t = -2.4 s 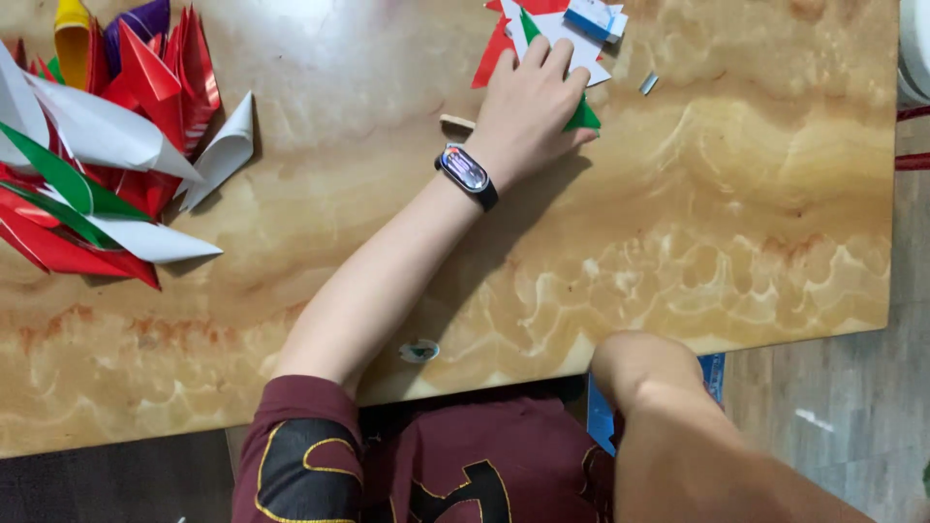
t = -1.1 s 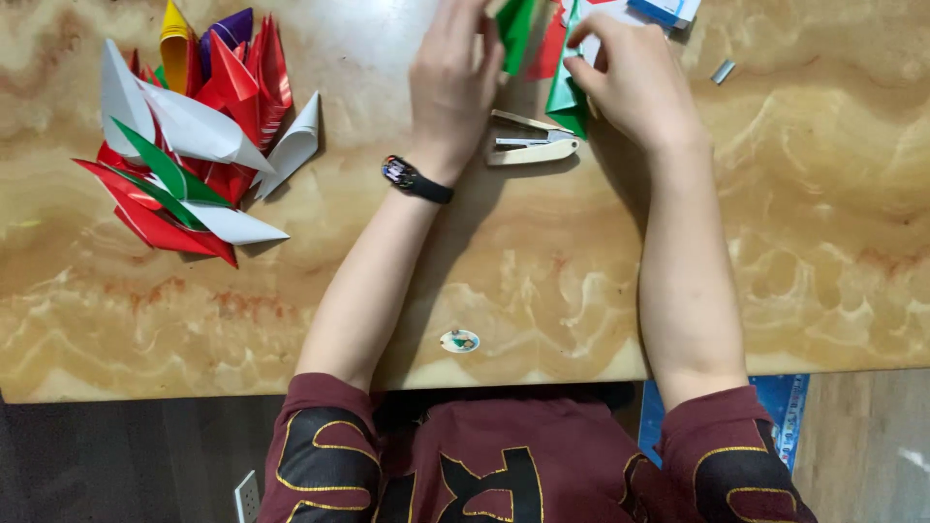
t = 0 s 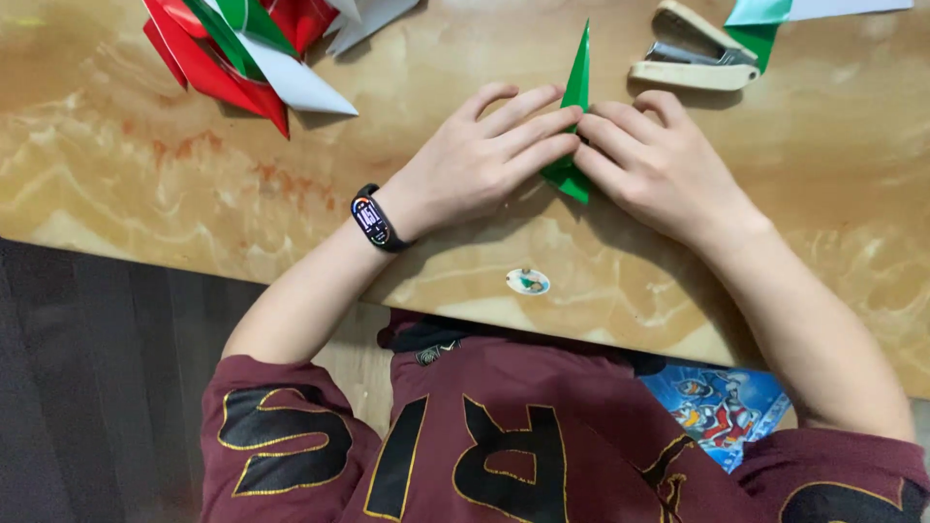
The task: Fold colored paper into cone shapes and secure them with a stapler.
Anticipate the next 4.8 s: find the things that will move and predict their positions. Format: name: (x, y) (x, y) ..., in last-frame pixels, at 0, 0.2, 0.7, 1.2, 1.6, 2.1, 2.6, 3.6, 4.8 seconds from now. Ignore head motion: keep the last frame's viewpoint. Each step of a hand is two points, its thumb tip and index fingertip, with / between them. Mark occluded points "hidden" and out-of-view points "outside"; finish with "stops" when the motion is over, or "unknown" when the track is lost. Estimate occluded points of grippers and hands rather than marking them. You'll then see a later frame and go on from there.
green folded paper: (575, 116) (568, 116) (531, 116) (535, 114) (535, 110) (535, 108) (531, 111) (530, 118) outside
left hand: (540, 164)/(569, 127) (548, 160)/(576, 133) (527, 181)/(534, 165) (540, 174)/(532, 168) (537, 156)/(541, 140) (537, 147)/(535, 141) (533, 149)/(532, 142) (514, 206)/(526, 148) outside
right hand: (586, 161)/(581, 138) (602, 167)/(583, 134) (579, 177)/(560, 142) (574, 189)/(556, 155) (576, 196)/(558, 166) (572, 195)/(555, 166) (572, 199)/(554, 169) (570, 194)/(554, 161) unknown

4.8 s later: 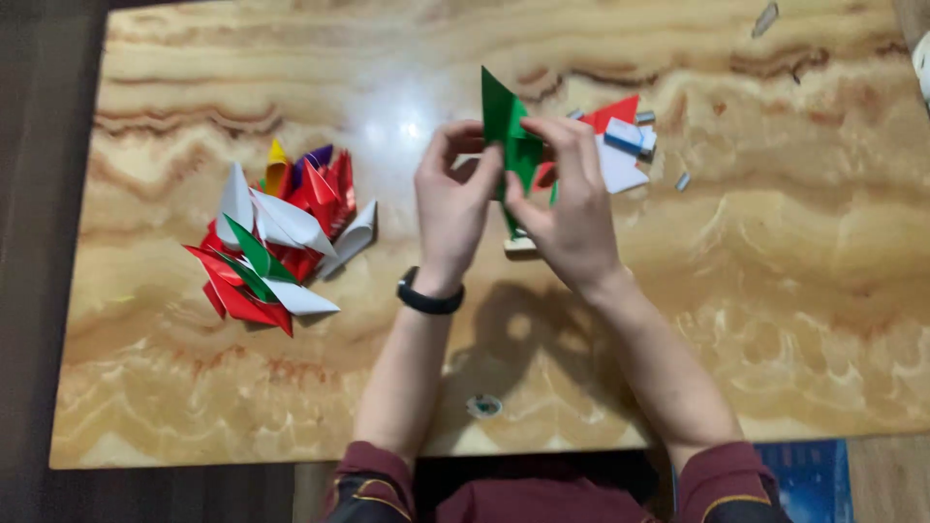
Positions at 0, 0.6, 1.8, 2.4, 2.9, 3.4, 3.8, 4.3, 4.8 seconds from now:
green folded paper: (507, 134) (537, 168) (571, 145) (617, 162) (610, 176) (649, 170) (640, 173) stops
left hand: (495, 151)/(487, 131) (528, 160)/(514, 142) (526, 195)/(522, 173) (543, 201)/(549, 174) (547, 214)/(544, 194) (557, 225)/(559, 197) (548, 215)/(549, 195) (557, 222)/(551, 203) (552, 220)/(547, 188)
right hand: (498, 180)/(522, 112) (563, 159)/(558, 146) (606, 176)/(599, 173) (586, 198)/(576, 194) (581, 214)/(578, 224) (613, 187)/(612, 215) (577, 213)/(581, 213) (595, 203)/(601, 205) (605, 193)/(607, 215)

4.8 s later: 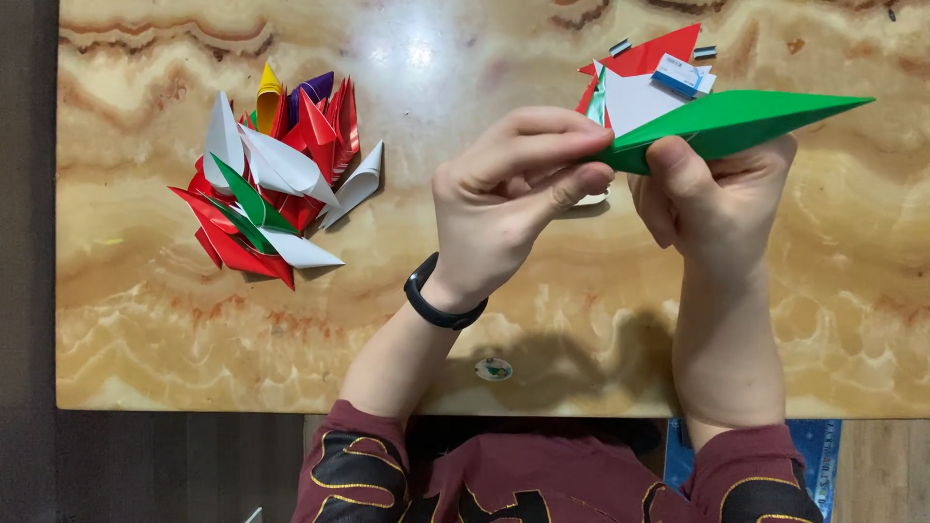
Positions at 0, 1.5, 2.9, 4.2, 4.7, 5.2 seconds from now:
green folded paper: (722, 123) (702, 129) (659, 93) (497, 62) (609, 99) (592, 134)
small cream stapler: (593, 199) (593, 199) (627, 158) (519, 228) (538, 226) (538, 226)
left hand: (598, 178)/(597, 135) (578, 151)/(580, 130) (558, 120)/(557, 99) (479, 81)/(488, 46) (569, 142)/(578, 98) (589, 163)/(592, 123)
right hand: (669, 142)/(667, 171) (643, 145)/(638, 157) (608, 191)/(611, 102) (522, 233)/(507, 179) (564, 181)/(576, 139) (629, 161)/(619, 117)

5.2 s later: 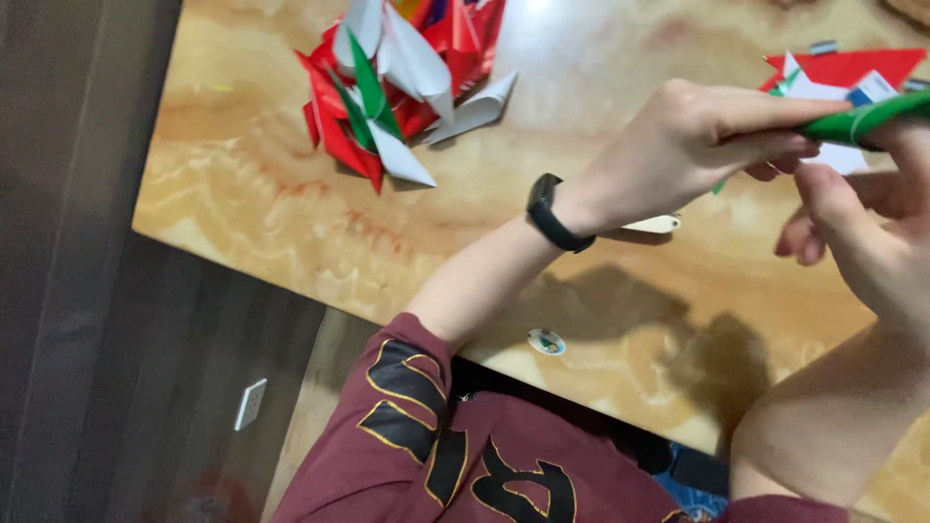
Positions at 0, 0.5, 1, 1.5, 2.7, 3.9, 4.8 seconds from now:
green folded paper: (872, 119) (797, 125) (443, 102) (376, 88) (383, 68) stops
green folded paper: (782, 90) (782, 90) (782, 90) (782, 90) (800, 121) (731, 115) (763, 122)
left hand: (787, 158)/(839, 110) (728, 175)/(755, 135) (446, 150)/(451, 127) (363, 63)/(363, 59) (758, 167)/(784, 102) (671, 120)/(678, 115) (714, 135)/(716, 137)
right hand: (823, 173)/(834, 120) (724, 197)/(735, 172) (711, 191)/(697, 147) (702, 192)/(692, 157) (473, 509)/(472, 486) (786, 135)/(780, 129) (749, 160)/(746, 164)

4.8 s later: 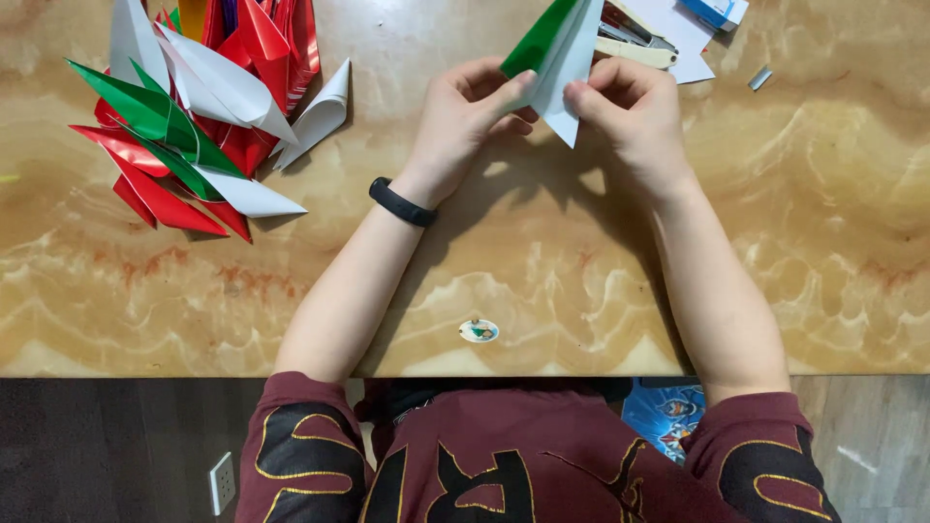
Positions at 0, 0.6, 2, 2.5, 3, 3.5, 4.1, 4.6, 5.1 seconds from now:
green folded paper: (558, 61) (554, 103) (526, 149) (524, 147) (528, 144) (529, 140) (513, 143) (521, 143) (546, 139)
left hand: (525, 84)/(534, 83) (536, 97)/(549, 74) (526, 186)/(518, 184) (522, 173)/(508, 173) (521, 170)/(508, 170) (527, 182)/(521, 169) (517, 220)/(519, 175) (510, 169)/(516, 130) (528, 157)/(525, 127)
right hand: (574, 95)/(574, 100) (590, 85)/(584, 75) (558, 206)/(542, 176) (555, 207)/(539, 180) (550, 206)/(540, 176) (552, 207)/(542, 174) (552, 205)/(540, 176) (547, 196)/(541, 169) (549, 183)/(566, 120)

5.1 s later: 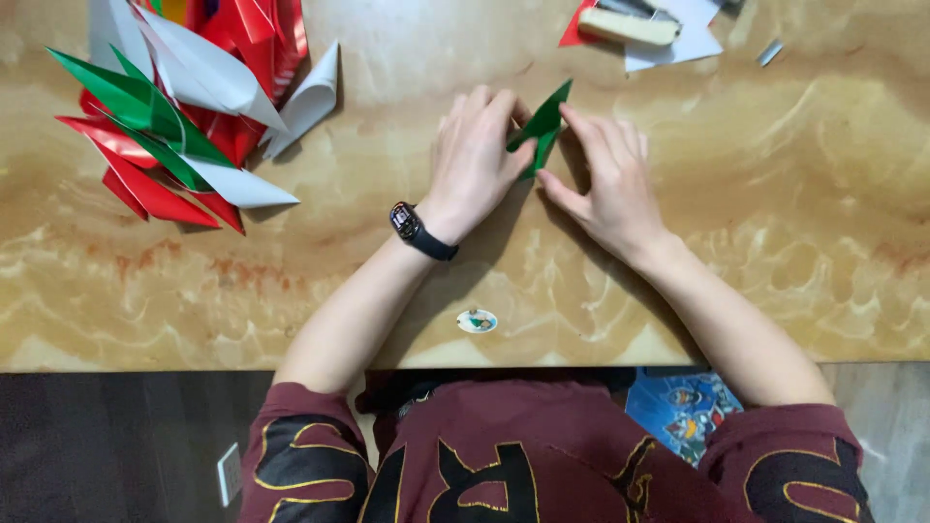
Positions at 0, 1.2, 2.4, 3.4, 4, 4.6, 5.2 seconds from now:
green folded paper: (543, 125) (668, 76) (827, 48) (817, 94) (826, 89) (740, 7) outside
small cream stapler: (628, 22) (628, 22) (628, 22) (628, 22) (628, 22) (628, 22) (647, 20)
left hand: (528, 144)/(524, 114) (621, 99)/(629, 63) (657, 154)/(673, 82) (649, 134)/(669, 83) (672, 151)/(679, 107) (589, 64)/(590, 27) (529, 7)/outside
right hand: (549, 170)/(565, 105) (653, 91)/(694, 99) (688, 120)/(695, 128) (699, 124)/(698, 130) (712, 126)/(701, 131) (780, 51)/(719, 33) (614, 47)/(641, 0)

